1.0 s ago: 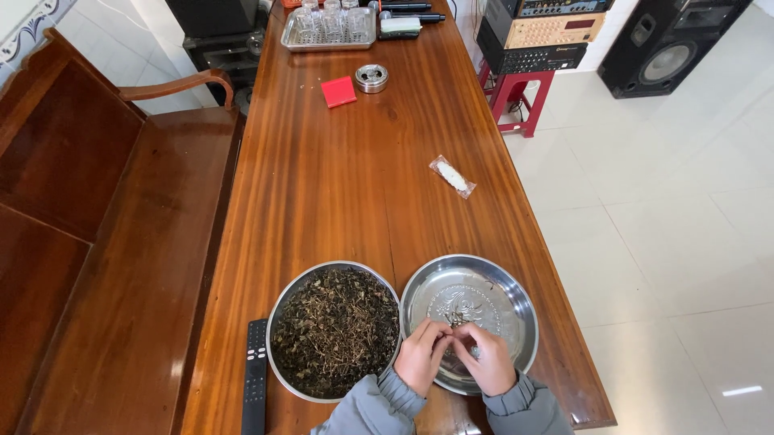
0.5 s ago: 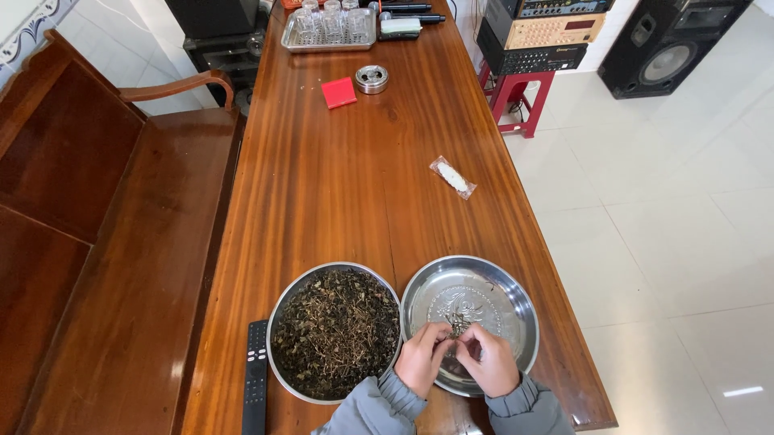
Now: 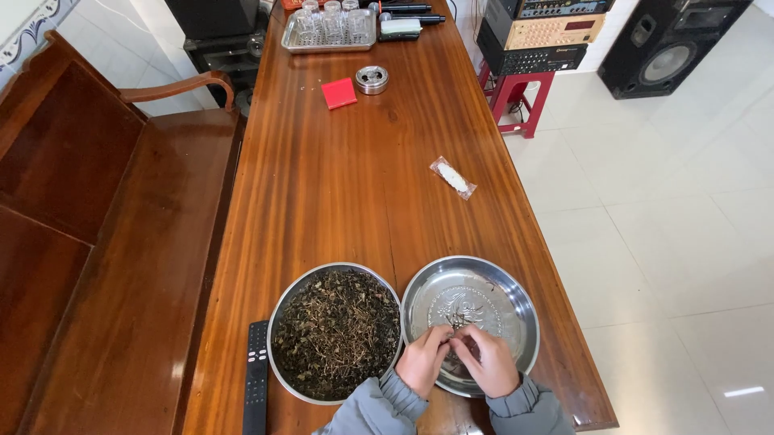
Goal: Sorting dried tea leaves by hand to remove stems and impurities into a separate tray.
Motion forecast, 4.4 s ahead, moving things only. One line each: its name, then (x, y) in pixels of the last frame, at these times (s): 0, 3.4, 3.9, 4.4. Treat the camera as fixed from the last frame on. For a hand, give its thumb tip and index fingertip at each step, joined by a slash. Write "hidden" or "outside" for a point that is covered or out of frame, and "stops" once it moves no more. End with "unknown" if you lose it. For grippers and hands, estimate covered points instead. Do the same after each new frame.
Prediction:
left hand: (447, 343)/(449, 330) (179, 404)/(184, 382) outside/(246, 410) (350, 345)/(343, 310)

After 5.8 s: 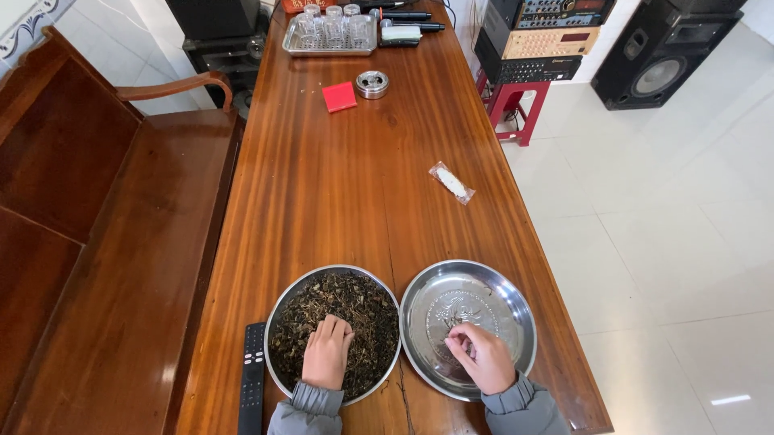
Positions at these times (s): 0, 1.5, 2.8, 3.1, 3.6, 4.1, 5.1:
pinch of dried tea leaves and stems: hidden (448, 342) (464, 333) (470, 334) (463, 334) (456, 335) (456, 333)
left hand: (353, 334)/(347, 336) (443, 345)/(441, 343) (461, 345)/(455, 339) (474, 350)/(466, 334) (464, 339)/(461, 335) (456, 338)/(453, 338) (446, 334)/(445, 336)
right hand: (448, 340)/(451, 339) (451, 348)/(450, 342) (470, 338)/(468, 332) (476, 334)/(476, 329) (467, 339)/(465, 335) stops

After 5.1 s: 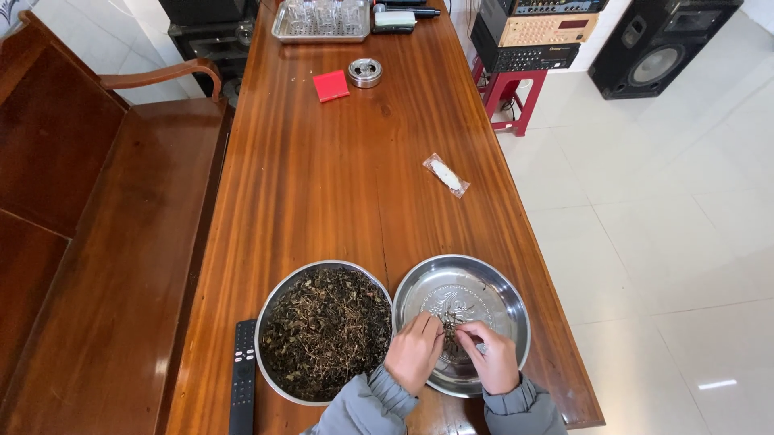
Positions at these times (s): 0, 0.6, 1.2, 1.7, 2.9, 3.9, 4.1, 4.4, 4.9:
pinch of dried tea leaves and stems: (450, 327) (454, 335) (442, 341) hidden hidden hidden hidden hidden hidden
left hand: (440, 329)/(439, 331) (455, 345)/(450, 334) (441, 348)/(439, 340) (363, 338)/(361, 335) (332, 328)/(323, 318) (325, 333)/(323, 326) (326, 332)/(324, 326) (332, 331)/(329, 328) (339, 331)/(324, 324)
right hand: (457, 336)/(458, 329) (455, 339)/(462, 342) (443, 345)/(446, 337) (439, 348)/(436, 338) (425, 348)/(424, 341) (421, 347)/(420, 339) (406, 346)/(407, 336) (375, 349)/(377, 335) (367, 358)/(372, 345)

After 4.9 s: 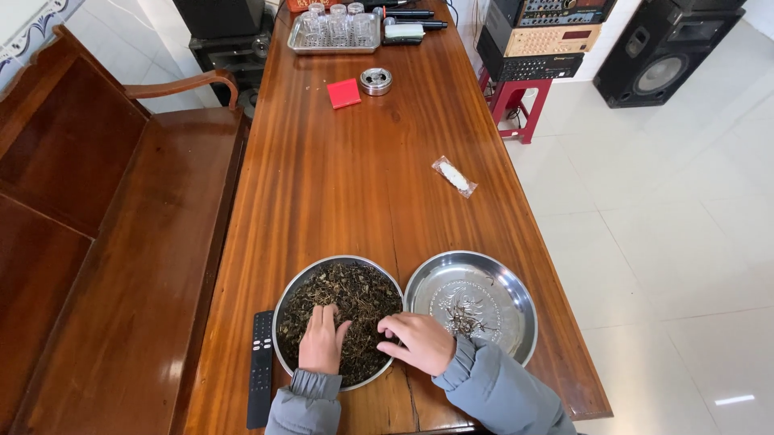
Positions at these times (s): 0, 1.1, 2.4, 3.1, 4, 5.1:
dried tea sprig: hidden hidden hidden hidden (369, 322) (391, 330)
left hand: (350, 322)/(337, 315) (344, 325)/(343, 327) (349, 345)/(340, 333) (348, 331)/(343, 328) (363, 330)/(362, 314) (386, 335)/(386, 330)
right hand: (379, 344)/(383, 332) (376, 344)/(380, 333) (378, 349)/(382, 337) (378, 351)/(382, 339) (379, 343)/(380, 320) (396, 333)/(400, 330)

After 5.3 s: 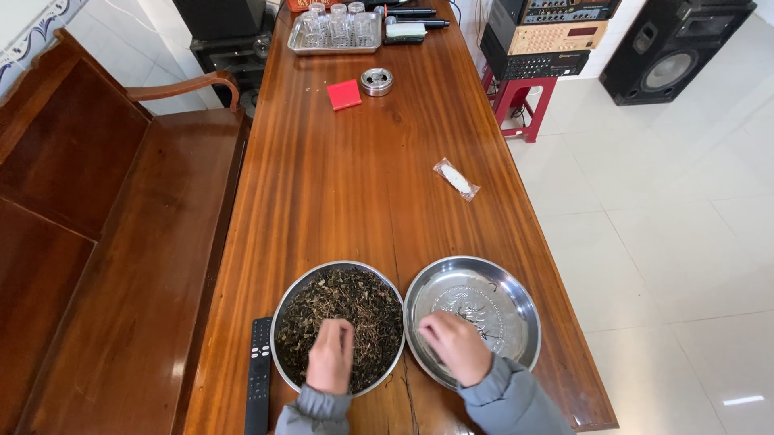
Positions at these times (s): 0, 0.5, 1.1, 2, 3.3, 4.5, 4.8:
dried tea sprig: hidden hidden hidden hidden (371, 339) (445, 330) hidden
left hand: (352, 330)/(350, 330) (337, 342)/(356, 309) (352, 333)/(349, 328) (355, 349)/(348, 336) (372, 342)/(370, 338) (371, 349)/(358, 342) (353, 358)/(340, 341)
right hand: (420, 332)/(425, 328) (461, 329)/(470, 325) (446, 332)/(454, 325) (443, 333)/(451, 326) (420, 344)/(423, 334) (444, 335)/(448, 331) (474, 323)/(482, 318)

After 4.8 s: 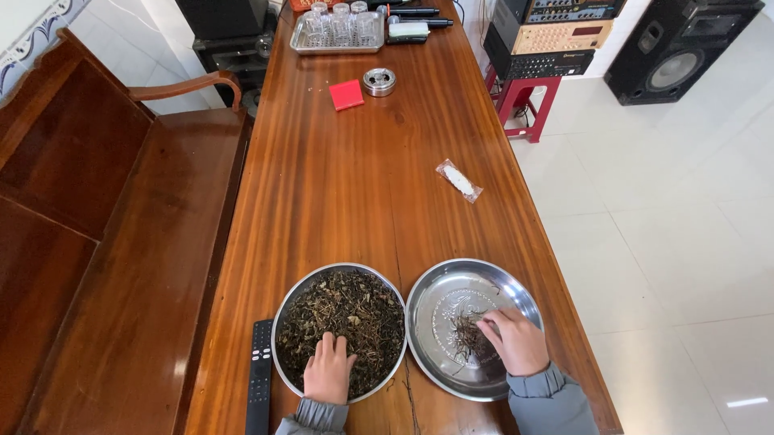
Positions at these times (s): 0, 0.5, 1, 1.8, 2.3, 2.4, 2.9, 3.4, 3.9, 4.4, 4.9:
left hand: (356, 361)/(342, 344) (352, 351)/(344, 345) (350, 344)/(344, 346) (407, 358)/(404, 357) (407, 367)/(401, 365) (397, 364)/(393, 356) (352, 373)/(344, 353) (350, 364)/(346, 360) (349, 351)/(347, 357) (348, 342)/(346, 346) (366, 342)/(368, 342)
right hand: (478, 327)/(486, 323) (458, 335)/(465, 327) (454, 336)/(460, 328) (409, 359)/(408, 356) (413, 362)/(420, 366) (422, 355)/(429, 360) (477, 322)/(487, 331) (465, 327)/(472, 330) (463, 328)/(470, 332) (455, 331)/(460, 333) (440, 342)/(445, 343)

